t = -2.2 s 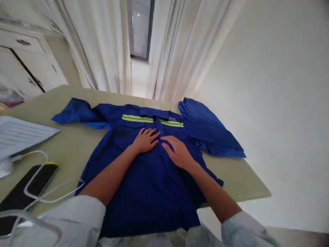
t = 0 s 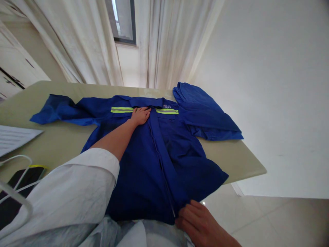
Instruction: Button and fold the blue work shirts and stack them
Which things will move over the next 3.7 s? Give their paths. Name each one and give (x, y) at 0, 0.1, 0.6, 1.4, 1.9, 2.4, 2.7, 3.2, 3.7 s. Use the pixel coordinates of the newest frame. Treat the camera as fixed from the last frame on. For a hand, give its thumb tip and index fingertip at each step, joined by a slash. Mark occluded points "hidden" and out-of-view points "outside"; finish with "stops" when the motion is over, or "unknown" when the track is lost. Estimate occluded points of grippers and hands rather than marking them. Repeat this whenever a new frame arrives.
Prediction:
blue work shirt with reflective stripes: (152, 150) (152, 150) (149, 147) (148, 148) (147, 149) (146, 141) (145, 145) (145, 140) (147, 133)
left hand: (149, 113)/(151, 109) (149, 112)/(150, 109) (188, 213)/(177, 190) (159, 196)/(163, 193) (144, 138)/(137, 126) (141, 132)/(138, 121) (141, 137)/(137, 124) (142, 131)/(137, 120) (139, 115)/(135, 117)
right hand: (180, 221)/(178, 224) (184, 227)/(180, 229) (188, 202)/(184, 203) (178, 220)/(176, 216) (165, 162)/(165, 144) (159, 136)/(162, 129) (157, 114)/(162, 108) (154, 107)/(158, 104) (154, 105)/(156, 104)

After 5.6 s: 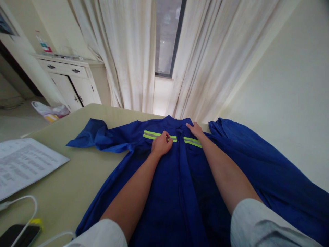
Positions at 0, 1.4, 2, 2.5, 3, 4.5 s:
blue work shirt with reflective stripes: (172, 177) (174, 190) (176, 191) (175, 195) (175, 192) (173, 189)
left hand: (170, 139)/(169, 138) (165, 135)/(165, 130) (176, 144)/(173, 129) (176, 137)/(170, 126) (179, 135)/(173, 121) (175, 134)/(174, 131)
right hand: (187, 124)/(193, 121) (182, 170)/(184, 161) outside/(177, 232) outside outside outside

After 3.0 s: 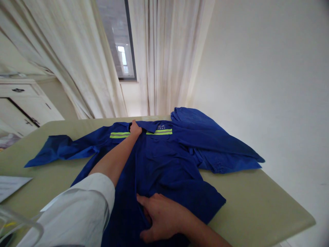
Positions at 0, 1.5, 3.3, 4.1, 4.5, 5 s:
left hand: (144, 129)/(138, 119) (142, 129)/(142, 127) (137, 129)/(137, 123) (127, 126)/(131, 122) (149, 134)/(152, 128) (169, 157)/(167, 143)
right hand: (143, 243)/(134, 206) (151, 232)/(137, 203) (132, 218)/(135, 186) (132, 217)/(135, 186) (132, 217)/(135, 186) (140, 188)/(146, 179)

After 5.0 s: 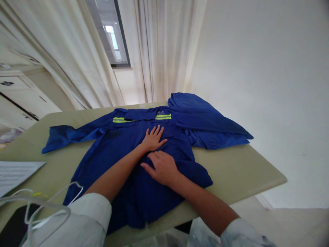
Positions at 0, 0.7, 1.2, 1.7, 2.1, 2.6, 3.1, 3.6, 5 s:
blue work shirt with reflective stripes: (141, 152) (139, 156) (137, 160) (136, 160) (137, 161) (137, 161) (137, 160) (136, 159) (134, 162)
left hand: (167, 139)/(165, 127) (159, 158)/(159, 146) (121, 199)/(122, 179) (141, 227)/(146, 217) (120, 219)/(129, 207) (136, 214)/(139, 208) (140, 216)/(145, 208) (136, 222)/(142, 219) (138, 223)/(136, 219)
right hand: (141, 162)/(147, 157) (180, 198)/(186, 173) (139, 219)/(134, 194) (162, 205)/(157, 196) (185, 186)/(183, 179) (149, 207)/(146, 206) (148, 213)/(146, 209) (150, 214)/(145, 215) (143, 216)/(144, 212)

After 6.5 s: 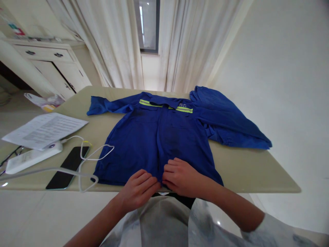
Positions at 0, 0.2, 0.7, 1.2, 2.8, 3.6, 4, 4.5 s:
blue work shirt with reflective stripes: (160, 136) (160, 138) (160, 140) (160, 141) (161, 150) (160, 147) stops
right hand: (163, 182)/(167, 181) (163, 174)/(167, 174) (164, 136)/(165, 136) (166, 135)/(168, 136) (162, 119)/(162, 117) (185, 107)/(188, 110) (197, 107)/(204, 107) (242, 109)/(247, 111)

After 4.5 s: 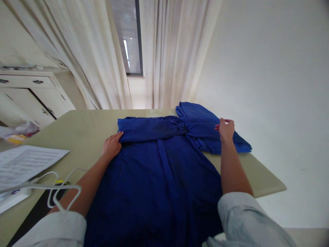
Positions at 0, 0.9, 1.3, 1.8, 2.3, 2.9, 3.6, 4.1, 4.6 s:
blue work shirt with reflective stripes: (152, 168) (151, 172) (152, 172) (151, 171) (152, 170) (152, 162) (153, 162) (153, 162) (149, 167)
left hand: (118, 143)/(122, 133) (121, 142)/(120, 130) (122, 132)/(122, 132) (128, 131)/(125, 130) (124, 130)/(119, 131) (131, 125)/(122, 118) (112, 227)/(113, 193) outside/(112, 217) (82, 234)/(99, 203)
right hand: (220, 120)/(225, 121) (161, 139)/(156, 139) (158, 142)/(158, 137) (159, 141)/(158, 136) (167, 133)/(169, 127) (166, 128)/(169, 128) (176, 169)/(174, 162) (218, 207)/(201, 184) (232, 178)/(217, 165)

